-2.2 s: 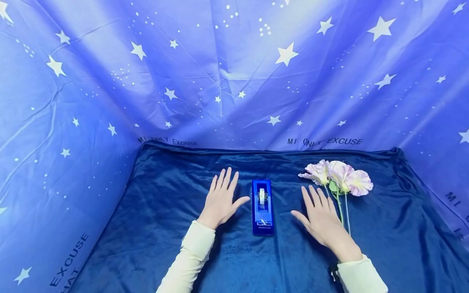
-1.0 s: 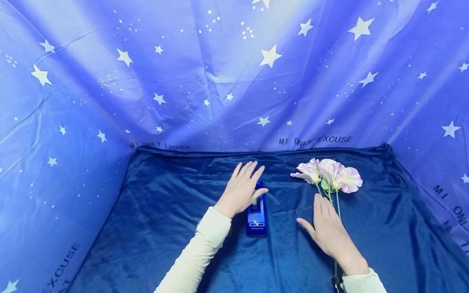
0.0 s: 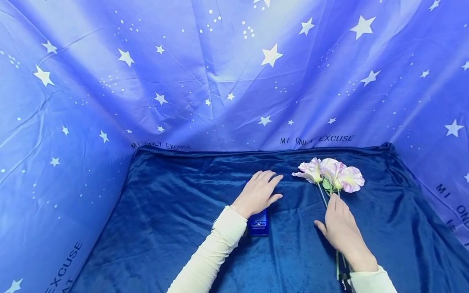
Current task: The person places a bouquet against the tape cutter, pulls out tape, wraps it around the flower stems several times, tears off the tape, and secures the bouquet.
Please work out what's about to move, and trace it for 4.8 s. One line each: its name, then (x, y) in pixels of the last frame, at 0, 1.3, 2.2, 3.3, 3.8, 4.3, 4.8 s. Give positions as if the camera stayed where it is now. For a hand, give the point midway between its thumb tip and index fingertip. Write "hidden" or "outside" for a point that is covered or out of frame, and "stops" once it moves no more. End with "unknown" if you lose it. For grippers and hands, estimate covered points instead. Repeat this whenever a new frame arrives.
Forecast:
left hand: (289, 186) (307, 196) (322, 199) (326, 200) (335, 206) (339, 208) (343, 209)
right hand: (332, 208) (342, 213) (341, 213) (339, 219) (339, 221) stops

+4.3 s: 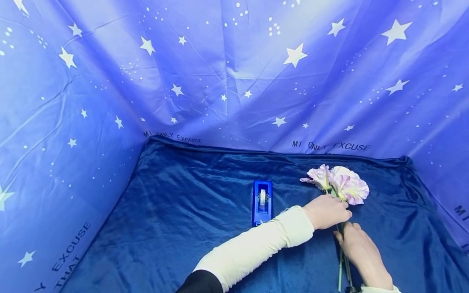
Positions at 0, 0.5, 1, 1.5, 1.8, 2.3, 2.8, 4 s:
right hand: (348, 232) (348, 234) (347, 240) (347, 242) (347, 242) (347, 243) (347, 243) (351, 239)

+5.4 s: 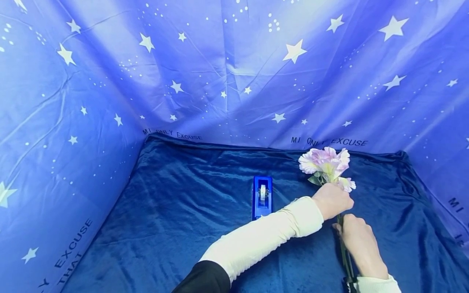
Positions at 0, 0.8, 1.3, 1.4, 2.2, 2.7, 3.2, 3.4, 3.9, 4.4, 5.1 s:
bouquet of pink-white flowers: (329, 175) (324, 172) (322, 171) (320, 171) (309, 168) (302, 169) (301, 169) (300, 169) (291, 170) (282, 172) (263, 175)
left hand: (349, 206) (348, 204) (346, 204) (346, 204) (335, 200) (329, 200) (328, 201) (327, 201) (319, 202) (310, 200) (295, 197)
right hand: (346, 230) (344, 227) (341, 226) (340, 226) (331, 222) (324, 219) (324, 221) (322, 219) (317, 217) (309, 215) (304, 217)

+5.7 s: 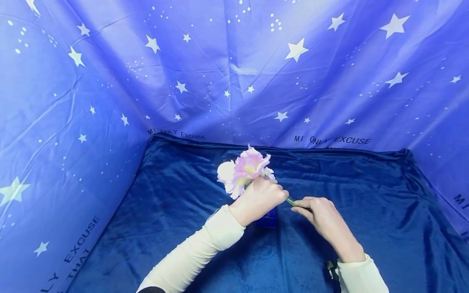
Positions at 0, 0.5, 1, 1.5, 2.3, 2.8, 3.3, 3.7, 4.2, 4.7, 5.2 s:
bouquet of pink-white flowers: (251, 177) (240, 182) (230, 188) (223, 195) (221, 206) (223, 212) (224, 215) stops
left hand: (285, 195) (276, 195) (267, 199) (261, 205) (261, 215) (260, 222) (261, 223) (259, 224) (261, 226) stops
right hand: (298, 211) (296, 209) (292, 210) (288, 213) (284, 219) (285, 224) (285, 226) (286, 227) (285, 230) (283, 231) (279, 217)

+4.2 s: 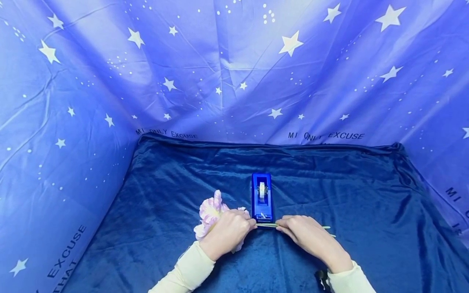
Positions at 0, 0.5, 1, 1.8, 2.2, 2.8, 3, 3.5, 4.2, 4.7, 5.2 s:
right hand: (283, 231) (280, 232) (276, 218) (269, 216) (269, 215) (272, 213) (270, 215) (274, 221) (273, 230) (274, 235) (270, 234)

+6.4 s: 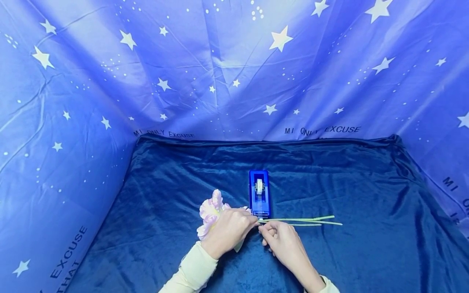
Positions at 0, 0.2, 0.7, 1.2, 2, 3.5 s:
right hand: (266, 232) (267, 233) (268, 233) (271, 231) (274, 218) (266, 226)

